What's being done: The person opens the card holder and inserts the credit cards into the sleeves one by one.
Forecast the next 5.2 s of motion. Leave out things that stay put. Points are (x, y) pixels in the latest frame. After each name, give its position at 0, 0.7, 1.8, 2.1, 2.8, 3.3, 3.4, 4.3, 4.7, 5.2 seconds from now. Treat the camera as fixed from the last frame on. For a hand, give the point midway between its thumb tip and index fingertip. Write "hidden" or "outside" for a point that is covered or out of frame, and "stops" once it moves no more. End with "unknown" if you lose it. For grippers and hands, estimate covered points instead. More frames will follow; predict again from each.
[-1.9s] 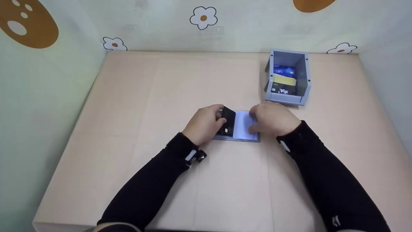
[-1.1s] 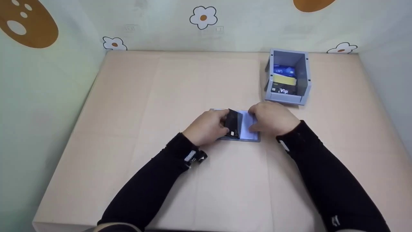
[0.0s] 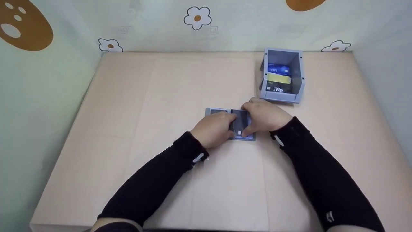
black chip card: (239, 122) (239, 122) (237, 120) (228, 119) hidden hidden hidden hidden hidden hidden
left hand: (232, 130) (231, 127) (215, 108) (211, 110) (217, 122) stops
right hand: (241, 126) (240, 126) (238, 101) (231, 102) (247, 99) (275, 89) (276, 90) (277, 84) (276, 85) (273, 83)

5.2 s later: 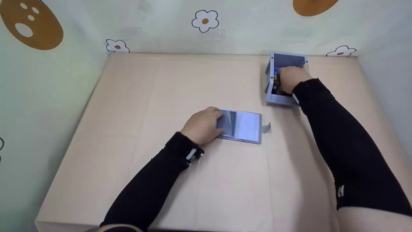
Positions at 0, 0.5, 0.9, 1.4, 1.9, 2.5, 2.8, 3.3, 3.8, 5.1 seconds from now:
black VIP card: (281, 88) (282, 86) (285, 83) (255, 102) (239, 124) (239, 122) (240, 125) (237, 126) (229, 126) (226, 126)
right hand: (279, 87) (278, 85) (282, 77) (255, 90) (240, 113) (241, 113) (241, 116) (238, 117) (233, 123) (256, 123)

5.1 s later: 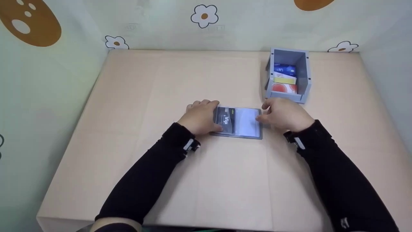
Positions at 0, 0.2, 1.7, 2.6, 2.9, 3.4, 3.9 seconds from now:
gray card holder: (236, 122) (236, 122) (245, 120) (247, 122) stops
left hand: (219, 117) (220, 117) (242, 108) (242, 126) stops
right hand: (257, 117) (257, 121) (254, 117) (253, 119) (247, 120) stops

